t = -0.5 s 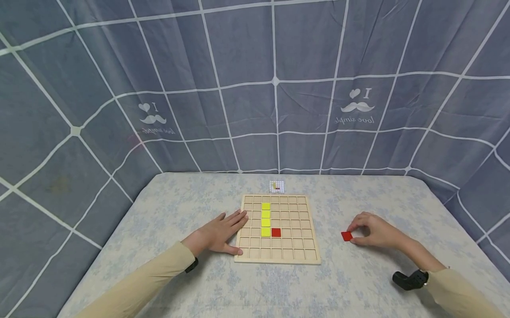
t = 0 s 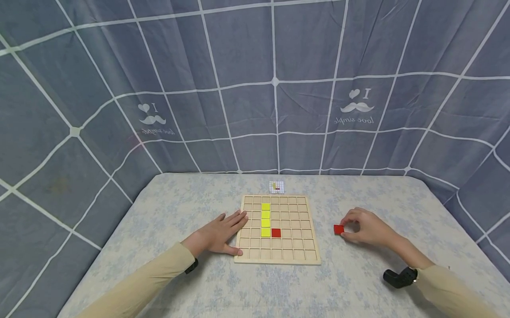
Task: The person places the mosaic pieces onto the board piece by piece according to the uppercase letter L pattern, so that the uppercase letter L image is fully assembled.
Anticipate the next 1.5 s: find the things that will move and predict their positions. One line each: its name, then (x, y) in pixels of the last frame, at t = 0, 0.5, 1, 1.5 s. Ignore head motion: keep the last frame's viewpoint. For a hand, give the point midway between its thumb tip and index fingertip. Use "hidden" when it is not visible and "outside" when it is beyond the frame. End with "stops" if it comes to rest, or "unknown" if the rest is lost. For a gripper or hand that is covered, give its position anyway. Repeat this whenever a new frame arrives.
red square mosaic tile: (339, 230) (319, 222) (298, 222) (288, 230)
right hand: (339, 232) (320, 225) (298, 224) (288, 232)

